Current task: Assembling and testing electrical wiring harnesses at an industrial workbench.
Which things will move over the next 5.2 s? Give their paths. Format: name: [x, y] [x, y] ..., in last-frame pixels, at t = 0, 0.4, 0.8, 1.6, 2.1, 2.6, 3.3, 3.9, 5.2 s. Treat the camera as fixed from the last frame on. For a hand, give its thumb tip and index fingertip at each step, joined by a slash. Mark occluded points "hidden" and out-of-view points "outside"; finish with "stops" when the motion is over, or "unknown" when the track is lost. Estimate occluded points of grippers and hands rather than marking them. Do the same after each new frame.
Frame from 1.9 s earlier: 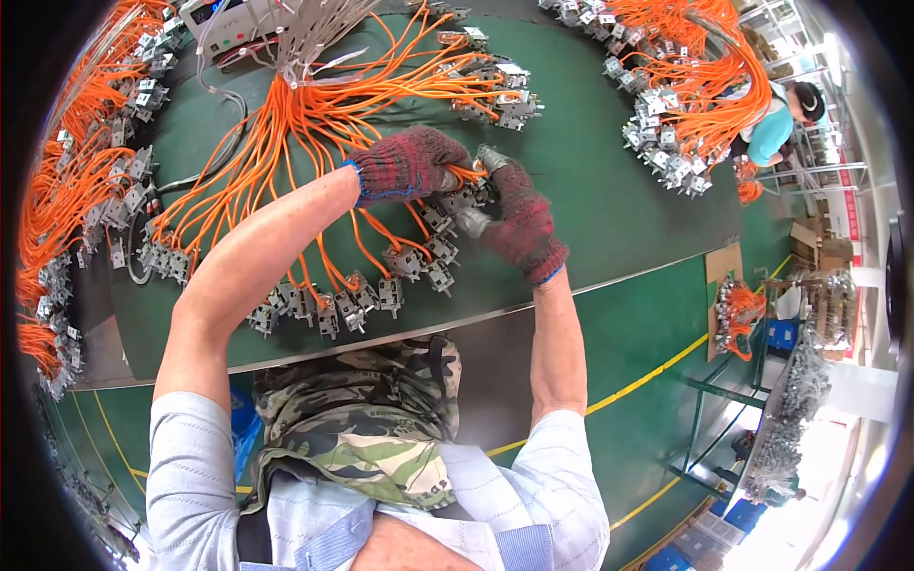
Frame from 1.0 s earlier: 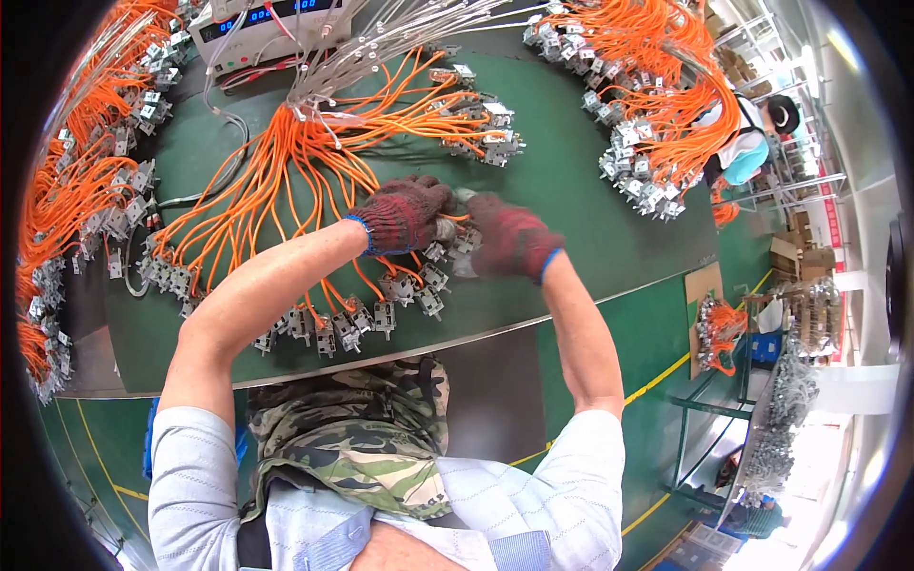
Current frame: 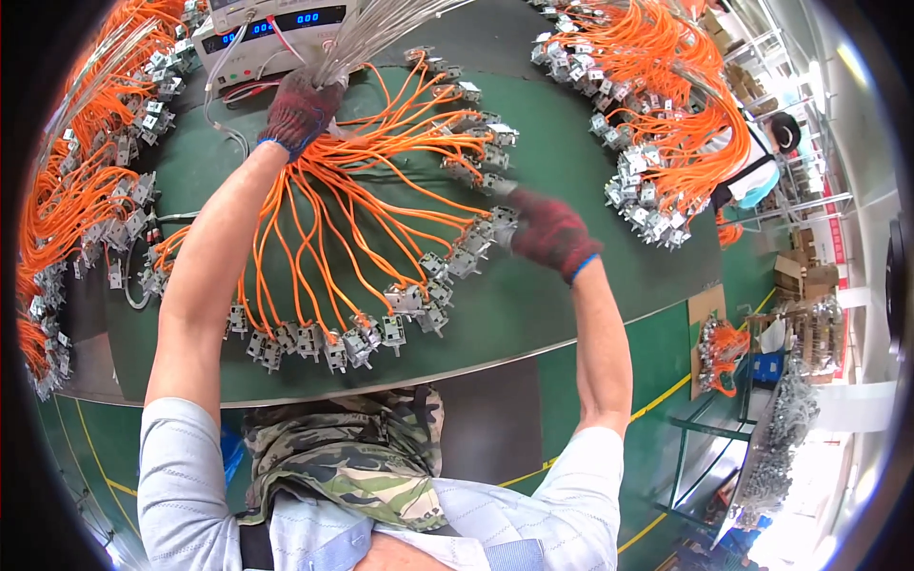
fanned bundle of orange cables with metal connectors: [343, 200] [340, 202] [316, 219] [300, 215] [308, 210] [305, 215] [311, 217] [303, 209] [313, 222]
left hand: [338, 80]/[330, 77] [331, 93]/[326, 82] [335, 96]/[328, 84] [416, 225]/[414, 197] [434, 227]/[435, 198] [422, 210]/[454, 197] [437, 185]/[452, 168] [439, 231]/[441, 185] [446, 191]/[436, 166]
right hand: [502, 224]/[508, 184] [472, 151]/[488, 126] [444, 247]/[463, 231] [457, 262]/[471, 263] [450, 266]/[468, 268] [464, 244]/[470, 206] [470, 237]/[480, 217] [476, 220]/[497, 195] [497, 242]/[494, 209]

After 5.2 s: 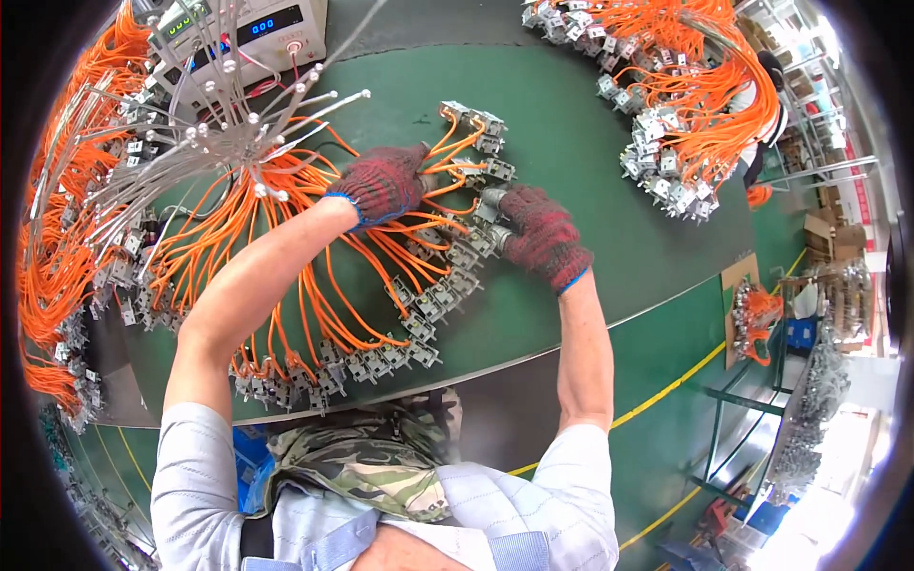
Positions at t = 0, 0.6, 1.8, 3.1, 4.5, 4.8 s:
fanned bundle of orange cables with metal connectors: [300, 236] [301, 234] [291, 250] [294, 237] [312, 233] [333, 224]
left hand: [436, 182]/[424, 154] [453, 165]/[456, 155] [438, 100]/[423, 83] [477, 136]/[461, 137] [446, 221]/[429, 180] [444, 228]/[442, 186]
right hand: [500, 230]/[492, 195] [491, 212]/[487, 193] [456, 116]/[475, 98] [481, 134]/[483, 120] [485, 153]/[496, 158] [514, 174]/[523, 177]

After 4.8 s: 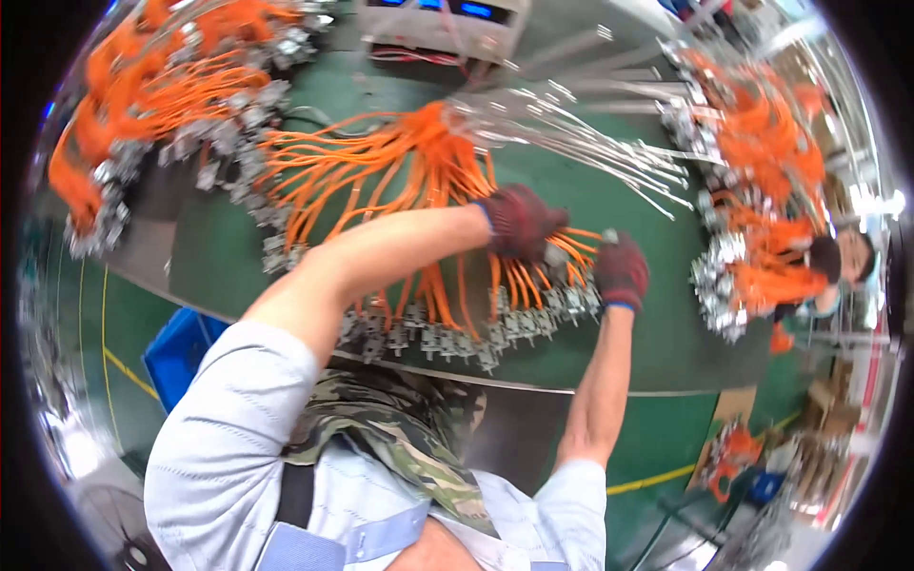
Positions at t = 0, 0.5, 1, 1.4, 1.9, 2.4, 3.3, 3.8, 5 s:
fanned bundle of orange cables with metal connectors: [421, 207] [463, 195] [459, 201] [459, 201] [459, 201] [459, 201] [449, 192] [443, 182] [436, 198]
test probe with grey cable: hidden hidden [268, 117] [294, 117] [300, 109] [355, 90] [432, 196] [524, 333] [520, 339]
left hand: [541, 255]/[552, 221] [262, 114]/[271, 101] [227, 93]/[230, 66] [188, 78]/[194, 57] [197, 89]/[209, 69] [238, 94]/[253, 74] [317, 172]/[324, 137] [286, 161]/[299, 151] [267, 131]/[264, 104]
right hand: [607, 237]/[610, 243] [598, 224]/[612, 223] [304, 113]/[313, 107] [320, 107]/[306, 103] [310, 115]/[313, 104] [368, 100]/[378, 88] [651, 465]/[643, 481] [587, 341]/[581, 292] [544, 345]/[558, 303]

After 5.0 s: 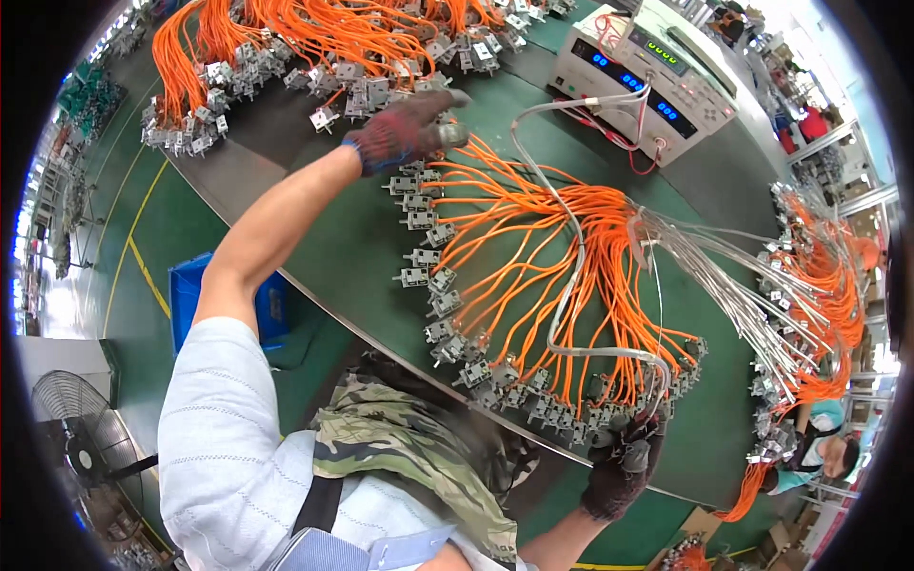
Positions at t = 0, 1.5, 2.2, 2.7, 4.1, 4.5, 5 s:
fanned bundle of orange cables with metal connectors: [564, 264] [552, 244] [560, 254] [560, 254] [546, 273] stops
test probe with grey cable: [638, 435] [632, 441] [628, 444] [615, 493] [719, 358] [715, 379] [714, 386]
left hand: [461, 135]/[457, 100] [387, 185]/[390, 170] [653, 392]/[642, 383] [677, 434]/[680, 417] [678, 346]/[676, 338] stops
right hand: [648, 444]/[655, 408] [639, 440]/[644, 398] [610, 455]/[635, 416] [566, 509]/[587, 478] [721, 349]/[721, 347] [719, 371]/[720, 371] [715, 372]/[717, 372]

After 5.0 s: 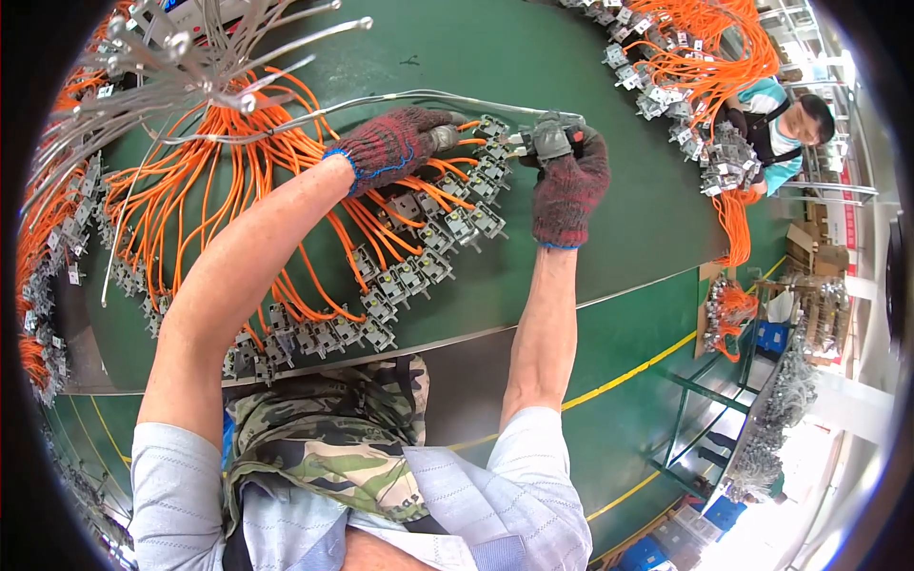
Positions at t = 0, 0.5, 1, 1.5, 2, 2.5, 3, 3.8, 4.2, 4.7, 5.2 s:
test probe with grey cable: [547, 140] [534, 141] [540, 150] [534, 166] [507, 170] [528, 177] [532, 202] [538, 210] [519, 213] [512, 214] [488, 197]
right hand: [544, 122]/[553, 120] [528, 135]/[538, 128] [538, 140]/[548, 134] [527, 155]/[542, 150] [498, 156]/[516, 152] [523, 161]/[537, 162] [534, 186]/[542, 190] [543, 192]/[549, 191] [517, 195]/[532, 198] [509, 204]/[527, 203] [483, 199]/[503, 191]

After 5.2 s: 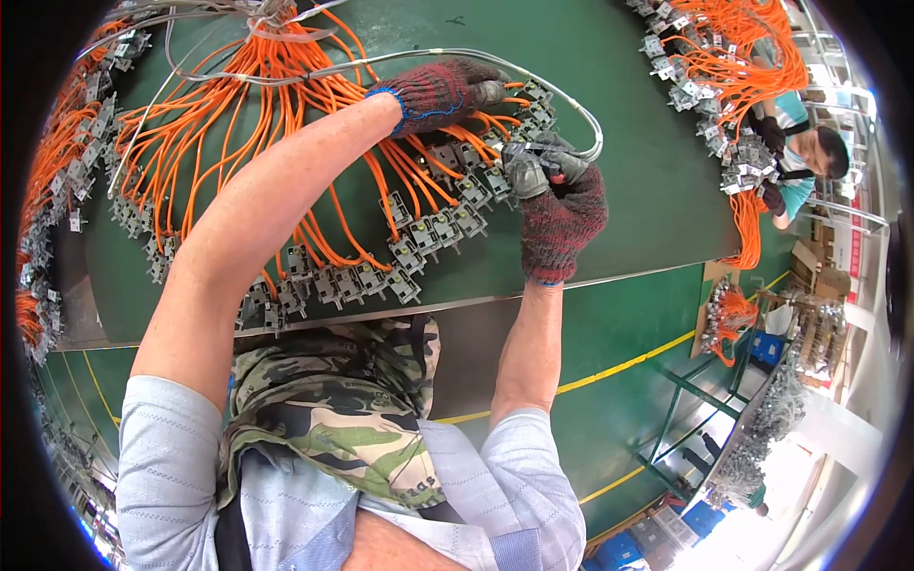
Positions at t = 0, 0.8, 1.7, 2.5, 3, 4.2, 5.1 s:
test probe with grey cable: [531, 161] [527, 183] [514, 184] [473, 164] [533, 208] [505, 223] [488, 224]
left hand: [507, 97]/[506, 86] [421, 134]/[447, 100] [422, 135]/[439, 103] [427, 135]/[423, 107] [425, 130]/[424, 98] stops
right hand: [526, 163]/[547, 158] [527, 172]/[546, 175] [505, 166]/[528, 167] [466, 151]/[491, 153] [537, 196]/[548, 198] [497, 209]/[519, 213] [476, 205]/[497, 210]

